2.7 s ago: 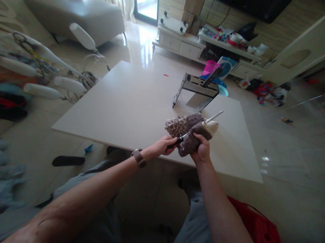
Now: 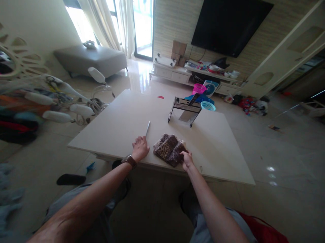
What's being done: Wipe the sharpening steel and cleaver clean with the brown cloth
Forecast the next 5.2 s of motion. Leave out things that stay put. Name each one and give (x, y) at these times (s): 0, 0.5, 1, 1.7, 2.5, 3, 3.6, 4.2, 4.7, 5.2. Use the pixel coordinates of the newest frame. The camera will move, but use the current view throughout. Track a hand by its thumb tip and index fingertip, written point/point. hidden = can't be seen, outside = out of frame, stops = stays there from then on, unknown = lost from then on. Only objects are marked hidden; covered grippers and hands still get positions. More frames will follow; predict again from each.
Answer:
brown patterned cloth: (170, 150) (174, 152) (173, 152) (175, 153) (168, 146) (164, 147) (161, 146) stops
black-handled cleaver: (188, 110) (188, 110) (188, 110) (188, 110) (188, 110) (188, 110) (188, 110) (200, 86) (168, 135) (164, 138)
left hand: (149, 146)/(147, 140) (165, 145)/(165, 147) (167, 145)/(165, 144) (165, 147)/(164, 147) (156, 134)/(159, 138) (156, 137)/(157, 137) (163, 132)/(165, 133) (163, 132)/(164, 133) (155, 133)/(155, 133) unknown
right hand: (180, 153)/(185, 150) (183, 158)/(187, 152) (182, 153)/(186, 153) (183, 151)/(180, 150) (178, 144)/(176, 145) (191, 125)/(194, 126) (194, 96)/(196, 96) (208, 59)/(214, 60) (172, 122)/(178, 123) (173, 138)/(175, 139)

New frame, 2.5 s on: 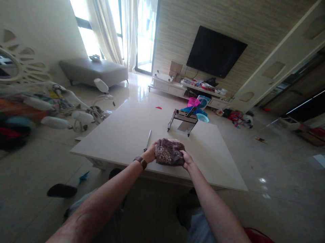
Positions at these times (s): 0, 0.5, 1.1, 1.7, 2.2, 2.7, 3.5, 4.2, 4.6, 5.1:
brown patterned cloth: (170, 153) (168, 153) (165, 152) (165, 152) (165, 152) (165, 152) (172, 152) (176, 152) (182, 146) (184, 147)
black-handled cleaver: (186, 121) (186, 121) (186, 121) (198, 103) (171, 142) (168, 145) (157, 133) (165, 140) (174, 138) (179, 137)
left hand: (159, 141)/(161, 146) (160, 144)/(160, 144) (166, 140)/(168, 140) (167, 140)/(167, 140) (160, 140)/(160, 140) unknown
right hand: (179, 152)/(177, 152) (190, 134)/(192, 135) (191, 109)/(193, 109) (203, 84)/(208, 84) (175, 130)/(180, 132) (178, 144)/(179, 145) unknown

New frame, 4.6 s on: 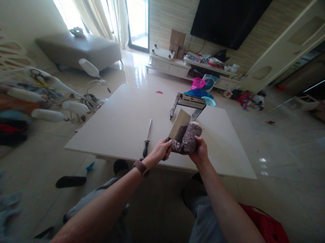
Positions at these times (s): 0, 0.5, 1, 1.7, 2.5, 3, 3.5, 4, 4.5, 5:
brown patterned cloth: (188, 138) (190, 139) (192, 139) (194, 138) (194, 136) (194, 138) (205, 135) stops
black-handled cleaver: (178, 129) (185, 128) (184, 126) (186, 130) (183, 130) (187, 130) (186, 138) (184, 133) (184, 139) (186, 133)
left hand: (175, 141)/(171, 146) (180, 143)/(175, 148) (178, 142)/(174, 147) (181, 144)/(176, 148) (179, 143)/(176, 147) (180, 146)/(176, 149) (177, 147)/(173, 151) (174, 145)/(171, 148) (176, 148)/(172, 152) (175, 145)/(171, 148)

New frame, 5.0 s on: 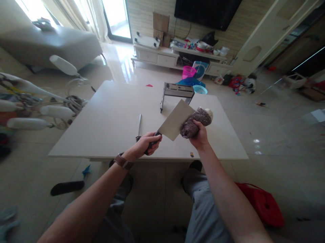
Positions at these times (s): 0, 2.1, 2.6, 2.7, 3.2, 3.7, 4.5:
brown patterned cloth: (196, 122) (201, 124) (191, 125) (187, 125) (197, 121) (183, 129) (181, 128)
black-handled cleaver: (173, 123) (167, 128) (166, 122) (167, 126) (162, 136) (158, 144) (156, 142)
left hand: (162, 136)/(159, 140) (156, 138)/(150, 142) (158, 135)/(153, 139) (160, 137)/(155, 141) (151, 142)/(143, 145) (149, 147)/(139, 149) (147, 146)/(136, 149)
right hand: (193, 121)/(192, 118) (194, 122)/(195, 120) (187, 123)/(186, 120) (183, 124)/(182, 122) (191, 123)/(192, 120) (180, 136)/(179, 129) (177, 134)/(177, 127)

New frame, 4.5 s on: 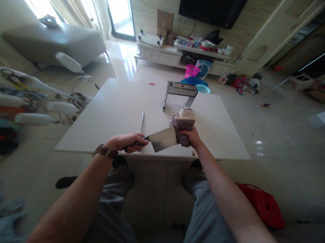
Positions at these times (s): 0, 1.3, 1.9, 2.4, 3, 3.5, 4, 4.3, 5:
brown patterned cloth: (184, 126) (188, 125) (192, 123) (182, 126) (178, 128) stops
black-handled cleaver: (159, 140) (161, 140) (162, 134) (172, 117) stops
left hand: (150, 143)/(139, 146) (150, 144)/(141, 145) (151, 139)/(142, 141) (166, 132)/(161, 136) (168, 138)/(163, 140) (167, 137)/(162, 141) stops
right hand: (179, 132)/(180, 126) (181, 131)/(183, 125) (186, 127)/(187, 122) (178, 127)/(178, 124) (175, 130)/(174, 127) (173, 130)/(173, 127) stops

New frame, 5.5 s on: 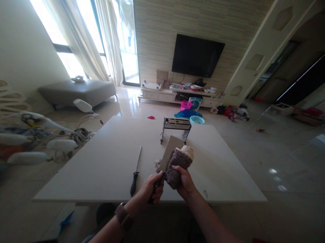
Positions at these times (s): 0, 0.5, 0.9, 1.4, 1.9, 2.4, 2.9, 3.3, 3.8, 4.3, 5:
brown patterned cloth: (178, 165) (194, 158) (183, 163) (195, 155) (189, 158) (185, 159) (186, 160) (184, 160) (176, 164) stops
black-handled cleaver: (169, 156) (170, 165) (171, 161) (176, 167) (173, 166) (171, 162) (170, 161) (169, 155) (167, 155) stops
left hand: (163, 170)/(162, 182) (162, 175)/(158, 187) (164, 174)/(161, 186) (164, 174)/(164, 188) (162, 171)/(162, 186) (160, 170)/(162, 187) (169, 177)/(162, 187) (168, 177)/(161, 182) (168, 185)/(161, 188) (166, 184)/(159, 187) (166, 184)/(162, 190)
right hand: (173, 166)/(172, 161) (186, 158)/(187, 154) (178, 163)/(177, 159) (191, 155)/(192, 151) (185, 158)/(184, 154) (181, 160)/(182, 155) (181, 160)/(181, 155) (179, 162)/(178, 157) (169, 169)/(171, 161) stops

